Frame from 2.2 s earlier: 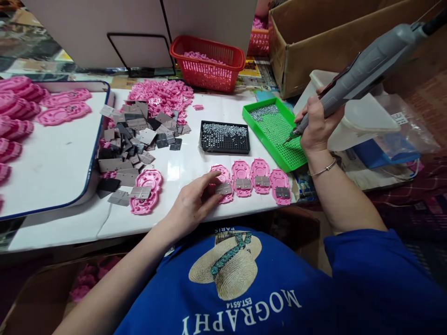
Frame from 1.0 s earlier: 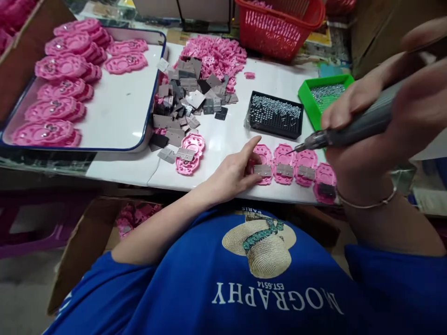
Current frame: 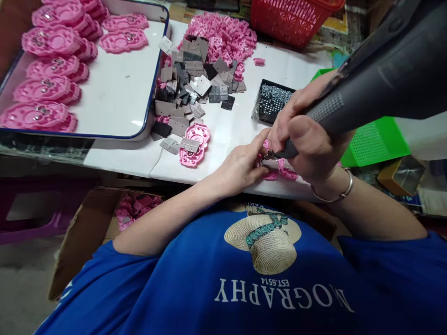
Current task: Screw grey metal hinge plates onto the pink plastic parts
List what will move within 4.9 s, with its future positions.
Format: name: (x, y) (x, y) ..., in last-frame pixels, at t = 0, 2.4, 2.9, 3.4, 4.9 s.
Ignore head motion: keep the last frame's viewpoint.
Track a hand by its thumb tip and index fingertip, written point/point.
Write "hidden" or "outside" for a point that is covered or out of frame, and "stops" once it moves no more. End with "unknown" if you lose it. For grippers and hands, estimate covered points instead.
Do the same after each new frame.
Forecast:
grey electric screwdriver: (367, 93) hidden hidden outside hidden
pink plastic part with attached hinge: (268, 160) (292, 154) stops
pink plastic part: (194, 144) (253, 156) (252, 156) (264, 156) (268, 157)
grey metal hinge plate: (189, 145) (242, 154) (251, 164) (263, 163) (268, 165)
left hand: (264, 168)/(276, 144) (242, 159)/(249, 152) (251, 168)/(257, 166) (263, 169)/(270, 169) (269, 172)/(272, 170)

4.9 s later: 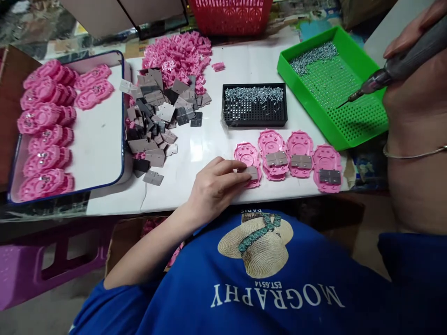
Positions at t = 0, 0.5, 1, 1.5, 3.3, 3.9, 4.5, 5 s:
grey electric screwdriver: hidden hidden (343, 118) hidden hidden (308, 105) hidden hidden

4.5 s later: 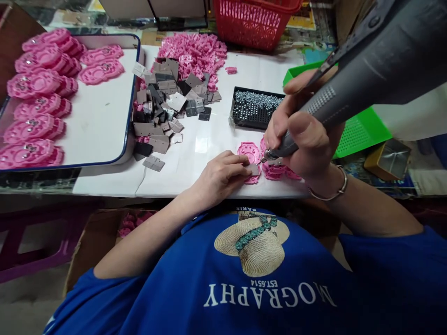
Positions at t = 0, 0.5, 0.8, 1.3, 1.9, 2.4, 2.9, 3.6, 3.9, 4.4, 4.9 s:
grey electric screwdriver: (360, 86) outside outside outside (314, 130) (293, 137) (412, 68) outside outside outside (344, 121)
left hand: (250, 176)/(251, 179) (249, 176)/(254, 175) (247, 176)/(253, 175) (249, 176)/(254, 175) (248, 177)/(251, 177) (247, 175)/(249, 178) (248, 175)/(250, 177) (247, 175)/(255, 175) (246, 175)/(256, 174) (245, 176)/(254, 174) (242, 175)/(249, 143)
right hand: (287, 123)/(292, 94) (441, 18)/outside (415, 35)/(423, 36) (422, 27)/(441, 23) (313, 107)/(310, 85) (281, 131)/(282, 106) unknown

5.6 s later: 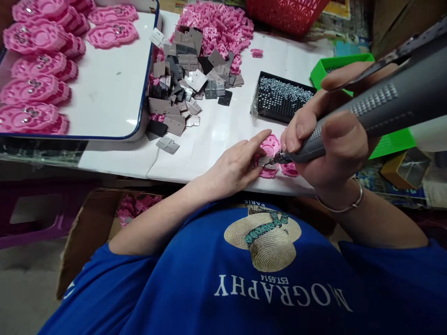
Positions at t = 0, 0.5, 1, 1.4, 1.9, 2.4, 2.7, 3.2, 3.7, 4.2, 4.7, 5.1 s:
grey electric screwdriver: (370, 107) (378, 110) outside outside outside (385, 98) (348, 91) (341, 92) (396, 70) outside outside outside
pink plastic part with attached hinge: (288, 166) (288, 166) (288, 166) (288, 166) (288, 166) (288, 166) (288, 166) (288, 166) (288, 166) (288, 166) (288, 166) (287, 148)
pink plastic part: (269, 156) (267, 156) (259, 155) (255, 156) (258, 155) (266, 155) (268, 156) (269, 156) (269, 155) (266, 155) (265, 151) (248, 146)
left hand: (260, 167)/(275, 132) (261, 165)/(274, 139) (262, 166)/(271, 132) (261, 165)/(268, 133) (262, 166)/(272, 133) (256, 166)/(271, 123) (259, 167)/(272, 121) (260, 167)/(272, 131) (259, 165)/(272, 144) (258, 166)/(269, 127) (290, 173)/(303, 152) (289, 172)/(300, 157)
right hand: (324, 126)/(348, 76) (300, 145)/(318, 118) outside (433, 60)/outside (446, 51)/outside outside (312, 97)/(332, 59) (300, 97)/(319, 67) unknown

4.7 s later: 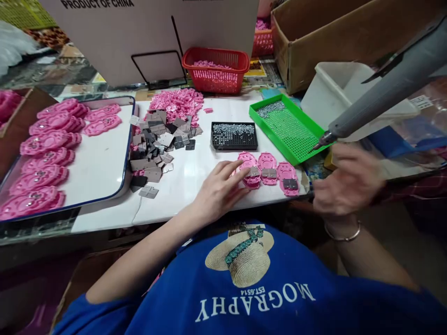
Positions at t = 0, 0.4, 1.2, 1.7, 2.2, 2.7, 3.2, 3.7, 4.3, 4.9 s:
pink plastic part with attached hinge: (249, 169) (244, 169) (214, 183) (209, 179) (203, 188) stops
pink plastic part: (232, 175) (219, 175) (186, 178) (190, 180) stops
small pink plastic clip: hidden hidden hidden hidden hidden hidden hidden hidden (141, 110) (196, 148)
left hand: (247, 188)/(251, 170) (250, 188)/(254, 173) (211, 199)/(205, 176) (225, 198)/(226, 180) (217, 172)/(217, 155) (206, 147)/(210, 139) (213, 150)/(218, 145) (213, 151)/(219, 148) (163, 115)/(170, 115) (201, 147)/(204, 144)
right hand: (306, 175)/(304, 147) (267, 188)/(262, 170) (259, 190)/(250, 176) (253, 192)/(246, 177) (219, 110)/(216, 109) (211, 68)/(216, 66) unknown

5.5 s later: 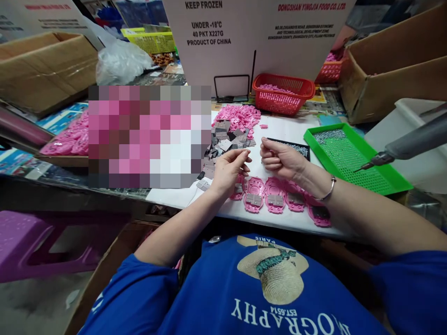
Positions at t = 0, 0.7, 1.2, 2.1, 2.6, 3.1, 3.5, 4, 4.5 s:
small pink plastic clip: (263, 143) (230, 160) (233, 167) stops
left hand: (253, 150)/(250, 153) (236, 154)/(236, 164) (240, 194)/(237, 182) (240, 194)/(237, 184) (240, 194)/(237, 183) (239, 194)/(236, 183) (238, 195)/(237, 183) (225, 171)/(229, 176) (260, 201)/(260, 194)
right hand: (257, 139)/(264, 148) (231, 160)/(233, 161) (233, 163)/(237, 167) (229, 167)/(236, 168) (230, 150)/(237, 158) (232, 159)/(229, 158) (231, 157)/(230, 157) (220, 168)/(223, 172) (253, 171)/(257, 175)

